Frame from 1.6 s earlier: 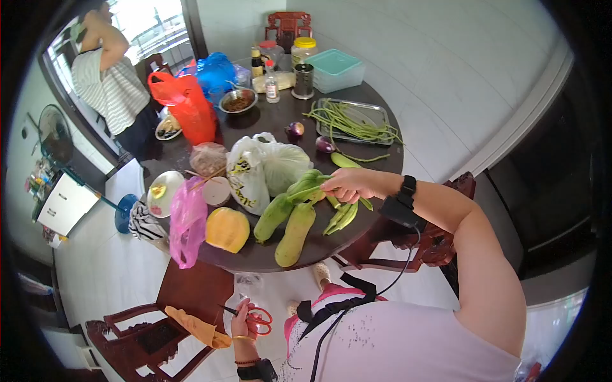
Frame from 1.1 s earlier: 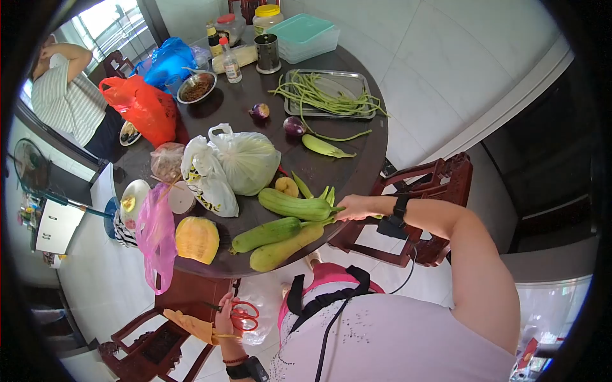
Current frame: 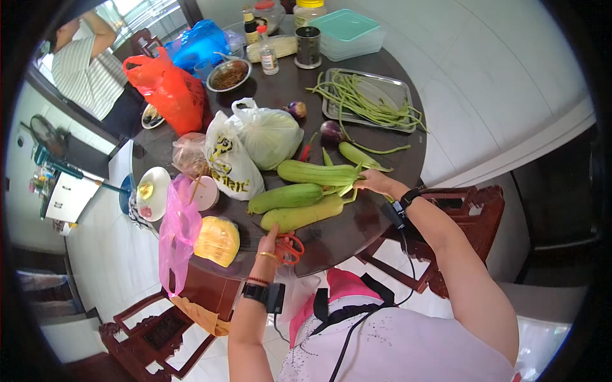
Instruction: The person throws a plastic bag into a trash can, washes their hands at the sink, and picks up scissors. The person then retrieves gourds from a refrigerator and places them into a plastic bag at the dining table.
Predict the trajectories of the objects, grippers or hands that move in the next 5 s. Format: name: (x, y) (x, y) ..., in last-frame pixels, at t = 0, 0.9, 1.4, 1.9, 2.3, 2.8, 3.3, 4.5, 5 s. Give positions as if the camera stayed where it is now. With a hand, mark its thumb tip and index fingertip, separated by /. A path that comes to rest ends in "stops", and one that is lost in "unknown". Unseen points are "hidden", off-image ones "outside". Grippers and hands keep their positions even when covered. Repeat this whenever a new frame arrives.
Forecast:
red-handled scissors: (287, 248) (194, 225) (179, 181) (165, 159) (159, 146) (153, 131) (157, 80) (200, 60) (243, 30)
ridged green luffa gourd: (318, 174) (293, 91) stops
pale yellow-green gourd: (302, 214) (260, 63) stops
dark green gourd: (286, 198) (259, 39) stops
yellow pumpkin piece: (216, 241) (216, 241) (237, 177) (211, 152) (196, 130) (213, 36) stops
pink plastic bag: (179, 229) (179, 229) (199, 164) (178, 149) (166, 122) (160, 82) stops
large clear plastic bag: (295, 291) (235, 240) (177, 217) (176, 202) (159, 174) (157, 155) (139, 143) (250, 94) (240, 49)
bunch of green okra: (342, 187) (284, 101) stops
small light green eggplant: (358, 156) (362, 104) stops
left hand: (275, 224)/(284, 227) (186, 207)/(192, 207) (169, 159)/(175, 160) (159, 139)/(164, 141) (159, 122)/(163, 124) (150, 119)/(154, 120) (155, 72)/(161, 70) (196, 48)/(204, 48) (193, 57)/(196, 60)
right hand: (353, 186)/(354, 187) (297, 109)/(294, 117) (207, 137)/(203, 149) (193, 125)/(196, 127) (194, 107)/(195, 109) (191, 88)/(192, 93) (179, 91)/(178, 94) (202, 68)/(205, 63) (235, 35)/(236, 37)

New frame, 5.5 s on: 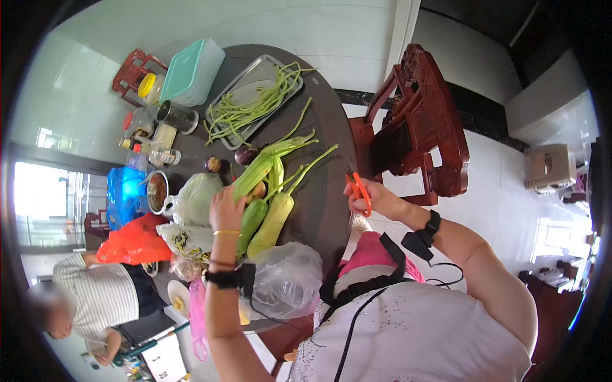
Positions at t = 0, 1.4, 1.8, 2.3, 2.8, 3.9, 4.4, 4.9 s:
red-handled scissors: (358, 189) (291, 178) (285, 176) (282, 175) (279, 173) (224, 185) (227, 202) (230, 210)
ridged green luffa gourd: (251, 176) (232, 160) (230, 160) (230, 160) (233, 160) (216, 215) (225, 230) (229, 237)
left hand: (243, 199)/(231, 187) (221, 151)/(220, 138) (220, 148)/(220, 137) (220, 147)/(218, 137) (221, 142)/(218, 136) (191, 191)/(194, 182) (199, 208)/(200, 200) (204, 214)/(205, 209)
right hand: (355, 206)/(348, 195) (287, 189)/(287, 183) (282, 187)/(281, 180) (278, 185)/(278, 179) (275, 183)/(276, 178) (217, 194)/(234, 188) (220, 206)/(236, 206) (224, 212)/(240, 213)

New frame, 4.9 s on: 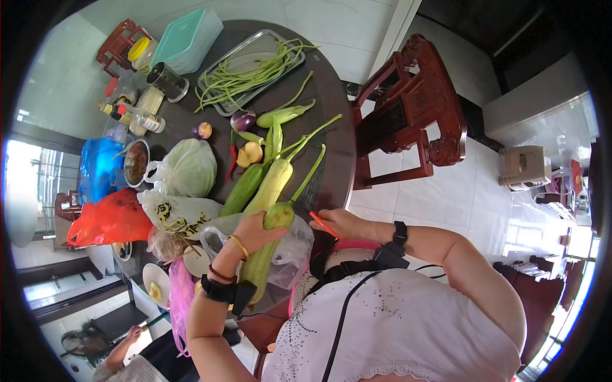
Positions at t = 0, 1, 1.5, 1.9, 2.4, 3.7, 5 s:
red-handled scissors: (319, 222) (316, 194) (304, 191) (296, 198) (296, 188) stops
ridged green luffa gourd: (263, 248) (203, 290) (202, 318) (204, 315) (207, 301) (246, 244) (230, 212)
large clear plastic bag: (285, 250) (285, 250) (285, 250) (285, 250) (285, 250) (285, 250) (268, 256)
left hand: (286, 232)/(271, 222) (197, 276)/(184, 257) (178, 312)/(177, 295) (177, 308)/(178, 293) (172, 297)/(179, 281) (231, 309)/(211, 304) (234, 250)/(223, 245)
right hand: (312, 226)/(322, 224) (320, 193)/(322, 185) (309, 189)/(305, 180) (295, 193)/(294, 185) (233, 280)/(231, 273) (272, 255)/(251, 237) (246, 241)/(236, 213)

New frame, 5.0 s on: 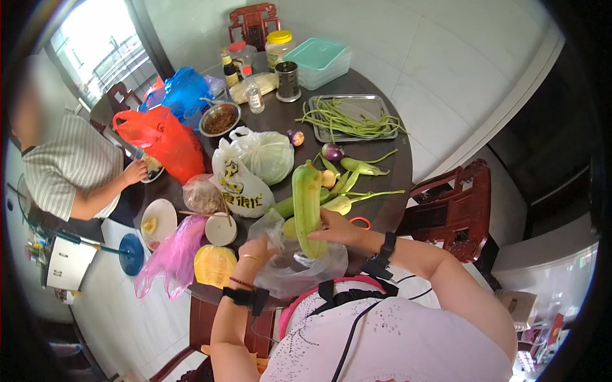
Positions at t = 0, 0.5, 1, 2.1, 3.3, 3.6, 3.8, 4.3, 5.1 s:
ridged green luffa gourd: (308, 208) (285, 229) (276, 236) (277, 234) (287, 253) (297, 271) (304, 272) (306, 275) (317, 270)
large clear plastic bag: (299, 265) (291, 271) (291, 271) (291, 271) (289, 273) (302, 269) (300, 267) (319, 265) (319, 265)
left hand: (271, 243)/(262, 234) (259, 210)/(264, 203) (250, 217)/(255, 213) (251, 212)/(256, 212) (253, 272)/(237, 252) (273, 278)/(265, 270) (255, 267)/(253, 266) (281, 242)/(278, 232) (322, 232)/(310, 215)
right hand: (309, 236)/(308, 213) (287, 249)/(286, 227) (275, 255)/(278, 237) (274, 253)/(277, 236) (310, 267)/(303, 249) (324, 272)/(319, 261) (329, 268)/(324, 261) (333, 273)/(325, 265) (362, 236)/(361, 230)

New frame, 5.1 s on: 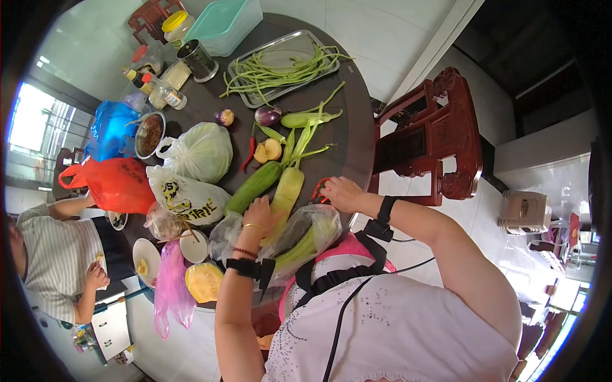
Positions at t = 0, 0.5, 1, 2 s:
red-handled scissors: (320, 192) (339, 193) (335, 195) (330, 201)
pale yellow-green gourd: (284, 199) (286, 196) (283, 204) (272, 215)
left hand: (285, 213)/(267, 199) (297, 203)/(277, 192) (294, 217)/(276, 198) (288, 221)/(271, 208)
right hand: (332, 200)/(329, 195) (348, 197)/(347, 186) (329, 207)/(343, 196) (319, 202)/(332, 203)

